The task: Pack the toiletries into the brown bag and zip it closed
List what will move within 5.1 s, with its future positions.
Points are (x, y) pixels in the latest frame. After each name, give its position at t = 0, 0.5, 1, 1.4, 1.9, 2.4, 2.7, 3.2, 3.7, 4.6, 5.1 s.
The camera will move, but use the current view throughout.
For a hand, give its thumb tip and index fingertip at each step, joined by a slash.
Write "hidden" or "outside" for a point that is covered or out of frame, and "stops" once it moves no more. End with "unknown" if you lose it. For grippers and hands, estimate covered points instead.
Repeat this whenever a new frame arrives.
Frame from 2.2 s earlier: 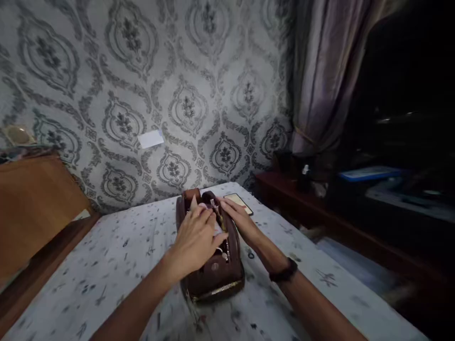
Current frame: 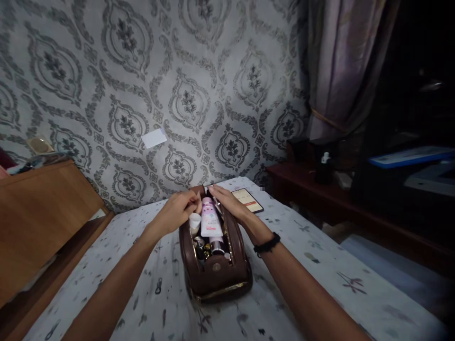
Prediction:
left hand: (195, 205)/(199, 207) (202, 215)/(202, 212) (210, 208)/(214, 198) (205, 214)/(210, 195) (199, 215)/(211, 195) (198, 218)/(210, 201) (204, 221)/(207, 204) (209, 224)/(202, 210) (213, 221)/(208, 211) (199, 211)/(195, 213) (185, 196)/(187, 192)

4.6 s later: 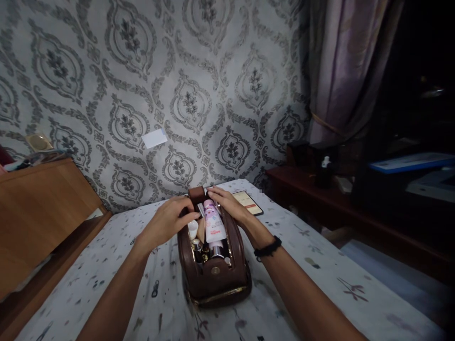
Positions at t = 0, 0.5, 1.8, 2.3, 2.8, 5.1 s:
brown leather toiletry bag: (213, 253) (215, 253) (216, 251) (218, 251) (219, 251) (220, 246)
left hand: (199, 213)/(194, 214) (184, 197)/(187, 193) (186, 180)/(193, 189) (187, 186)/(190, 190) (187, 187)/(188, 187) unknown
right hand: (206, 193)/(203, 189) (204, 193)/(201, 189) (201, 181)/(201, 188) (197, 183)/(197, 181) stops

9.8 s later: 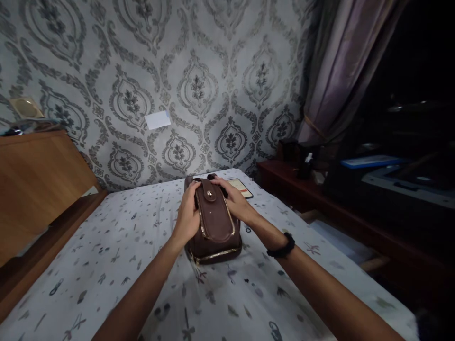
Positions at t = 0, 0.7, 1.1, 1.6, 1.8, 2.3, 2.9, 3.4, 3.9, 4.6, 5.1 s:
left hand: (203, 203)/(202, 183) (218, 225)/(206, 194) (219, 222)/(206, 194) (214, 222)/(213, 202) (214, 224)/(216, 208) (212, 223)/(216, 212) (216, 243)/(215, 209) (213, 234)/(215, 209) (216, 233)/(213, 210) (188, 171)/(189, 180) (196, 178)/(192, 182)
right hand: (212, 196)/(207, 183) (219, 198)/(211, 183) (218, 202)/(211, 186) (218, 210)/(213, 191) (220, 218)/(217, 194) (230, 224)/(221, 204) (219, 239)/(223, 205) (225, 193)/(222, 182) (205, 199)/(213, 183) stops

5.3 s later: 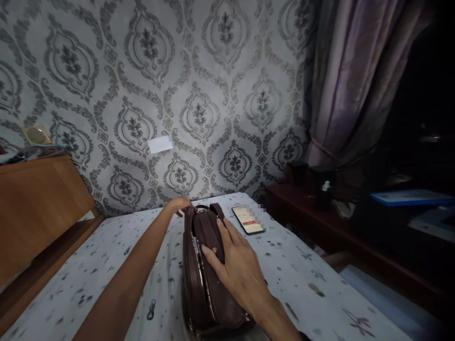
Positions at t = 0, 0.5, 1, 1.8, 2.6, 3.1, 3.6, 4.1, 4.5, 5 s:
left hand: (198, 206)/(195, 207) (195, 201)/(192, 200) (193, 199)/(190, 197) (203, 202)/(198, 203) (208, 193)/(206, 193) (210, 195)/(207, 197) unknown

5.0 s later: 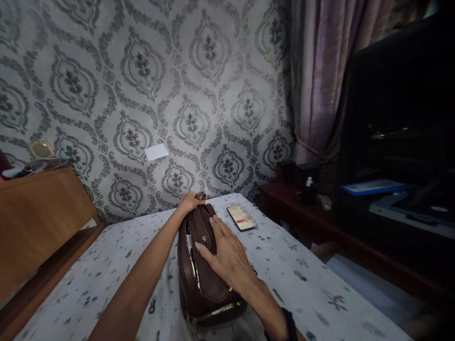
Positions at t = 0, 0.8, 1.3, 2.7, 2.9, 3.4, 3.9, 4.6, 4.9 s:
left hand: (205, 194)/(203, 194) (199, 200)/(194, 203) (191, 201)/(189, 198) (206, 202)/(201, 204) (206, 201)/(202, 204) (207, 203)/(201, 206) (195, 203)/(191, 207) (186, 205)/(183, 208) (188, 206)/(187, 208)

